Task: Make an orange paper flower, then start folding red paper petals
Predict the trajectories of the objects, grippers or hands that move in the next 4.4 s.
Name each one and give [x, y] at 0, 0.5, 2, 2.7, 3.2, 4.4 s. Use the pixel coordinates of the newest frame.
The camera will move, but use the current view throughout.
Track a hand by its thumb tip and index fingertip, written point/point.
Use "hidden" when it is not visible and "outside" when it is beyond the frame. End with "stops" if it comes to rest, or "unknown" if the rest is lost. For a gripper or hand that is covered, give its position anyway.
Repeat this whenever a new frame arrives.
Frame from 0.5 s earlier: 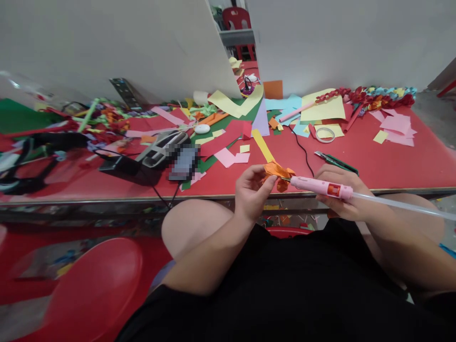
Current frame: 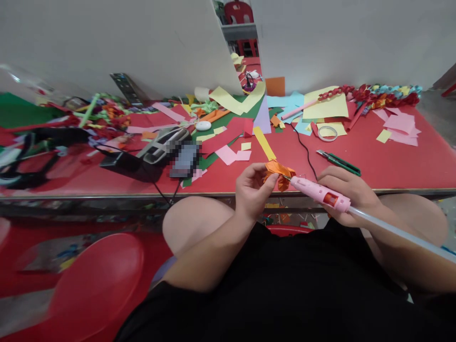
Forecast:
pink hot glue gun: [322, 195] [325, 192] [342, 190] [346, 192] [326, 192] [322, 198]
left hand: [278, 174]/[273, 169] [278, 175]/[272, 168] [274, 189]/[267, 179] [274, 177]/[269, 172] [278, 174]/[272, 169] [277, 174]/[271, 170]
right hand: [319, 201]/[317, 199] [318, 200]/[320, 200] [327, 201]/[327, 201] [332, 199]/[329, 196] [320, 198]/[322, 200] [318, 201]/[319, 200]

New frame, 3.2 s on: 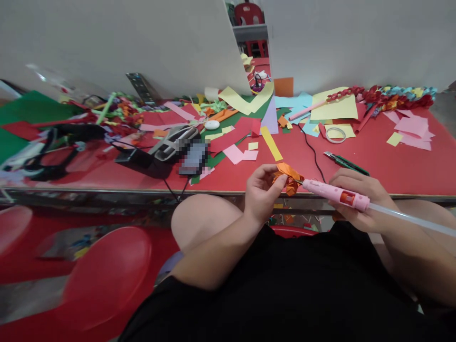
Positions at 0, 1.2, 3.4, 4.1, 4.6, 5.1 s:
orange paper flower: [289, 177] [289, 176] [297, 173] [308, 184] [308, 188] [305, 192]
pink hot glue gun: [337, 196] [333, 201] [359, 139] [364, 140] stops
left hand: [286, 175]/[280, 170] [286, 175]/[279, 170] [290, 178]/[285, 171] [299, 187]/[294, 180] [301, 191]/[297, 182] [301, 195]/[301, 186]
right hand: [330, 201]/[332, 203] [328, 205]/[328, 204] [348, 144]/[362, 140] [313, 198]/[313, 185] [315, 197]/[315, 188] [312, 196]/[312, 189]

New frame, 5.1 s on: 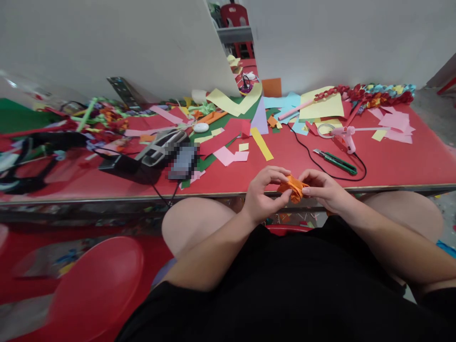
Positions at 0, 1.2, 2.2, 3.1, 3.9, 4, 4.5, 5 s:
orange paper flower: [294, 188] [294, 187] [297, 189] [296, 196] [296, 187] [295, 184] [299, 181] [302, 173]
left hand: [290, 192]/[289, 182] [291, 192]/[288, 187] [291, 206]/[296, 172] [297, 209]/[299, 187] [296, 196]/[290, 170] [296, 193]/[290, 170] [292, 191]/[290, 187] [297, 193]/[298, 182]
right hand: [299, 192]/[300, 185] [298, 197]/[294, 192] [300, 194]/[302, 184] [302, 202]/[300, 196] [303, 190]/[305, 183] [303, 190]/[304, 184] [299, 190]/[304, 182] [303, 182]/[307, 179]

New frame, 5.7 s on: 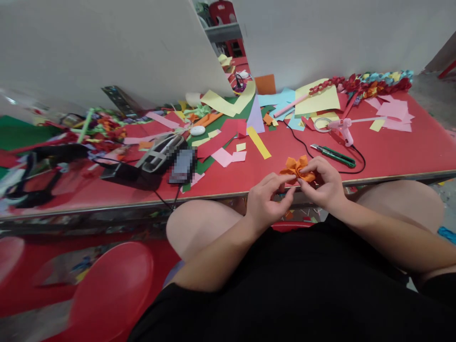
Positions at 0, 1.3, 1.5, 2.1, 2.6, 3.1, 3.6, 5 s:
orange paper flower: [299, 171] [299, 168] [295, 176] [292, 186] [292, 188] [295, 184] stops
left hand: [293, 188]/[296, 178] [284, 185]/[289, 185] [290, 189]/[283, 158] [292, 203]/[291, 172] [295, 203]/[289, 179] [292, 210]/[288, 168] [293, 202]/[289, 172] [295, 195]/[288, 180]
right hand: [299, 179]/[300, 176] [298, 177]/[304, 170] [297, 184]/[301, 176] [294, 194]/[298, 187] [297, 196]/[298, 192] [298, 190]/[303, 184] [297, 193]/[301, 185] [300, 190]/[299, 188]

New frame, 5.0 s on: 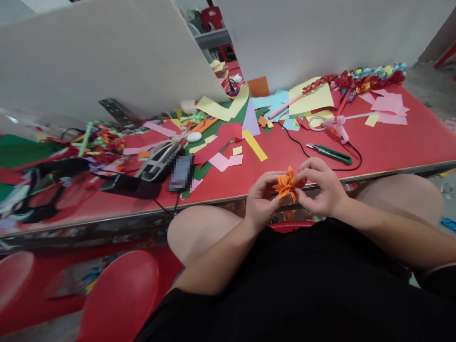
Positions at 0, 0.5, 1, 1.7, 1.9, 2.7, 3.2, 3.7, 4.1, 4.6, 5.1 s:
orange paper flower: [286, 185] [286, 185] [287, 184] [291, 175] [292, 175] [298, 181] [320, 173] [311, 179] [305, 184] [300, 181] [296, 180]
left hand: [291, 196]/[283, 181] [291, 196]/[284, 181] [288, 193]/[278, 179] [292, 193]/[290, 183] [290, 193]/[293, 184] [298, 200]/[304, 192] [279, 194]/[276, 181] [292, 187]/[293, 186] [299, 191]/[295, 189] [297, 187]/[292, 183] [298, 191]/[292, 171]
right hand: [295, 191]/[294, 189] [295, 190]/[295, 188] [295, 192]/[296, 188] [290, 183]/[298, 178] [292, 183]/[298, 178] [294, 185]/[300, 183] [333, 164]/[304, 168] [315, 176]/[296, 178] [306, 181]/[292, 183] [293, 184]/[285, 173] [292, 181]/[292, 176]

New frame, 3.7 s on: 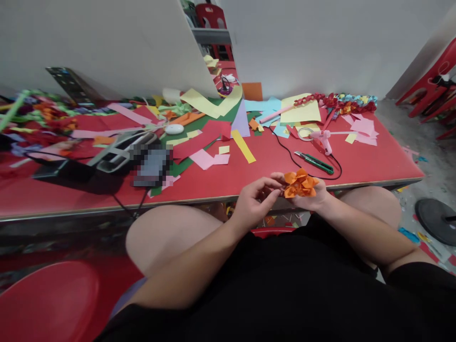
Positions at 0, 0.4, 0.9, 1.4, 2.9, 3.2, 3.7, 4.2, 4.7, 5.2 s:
orange paper flower: [299, 184] [293, 189] [288, 186] [284, 185] [275, 186] [276, 184] [276, 185] [280, 182] [284, 174] [283, 174]
left hand: [280, 190]/[281, 190] [287, 195]/[282, 193] [285, 191]/[279, 187] [285, 195]/[280, 176] [281, 199]/[277, 177] [278, 195]/[277, 175] [280, 194]/[277, 171] [276, 192]/[272, 185] [282, 184]/[277, 183] [280, 181]/[278, 184]
right hand: [303, 181]/[285, 182] [295, 185]/[280, 186] [282, 188]/[273, 177] [281, 185]/[280, 181] [283, 191]/[283, 189] [281, 190]/[284, 187] [282, 189]/[283, 188] [287, 184]/[290, 186] [289, 176]/[291, 178] [288, 176]/[290, 178]

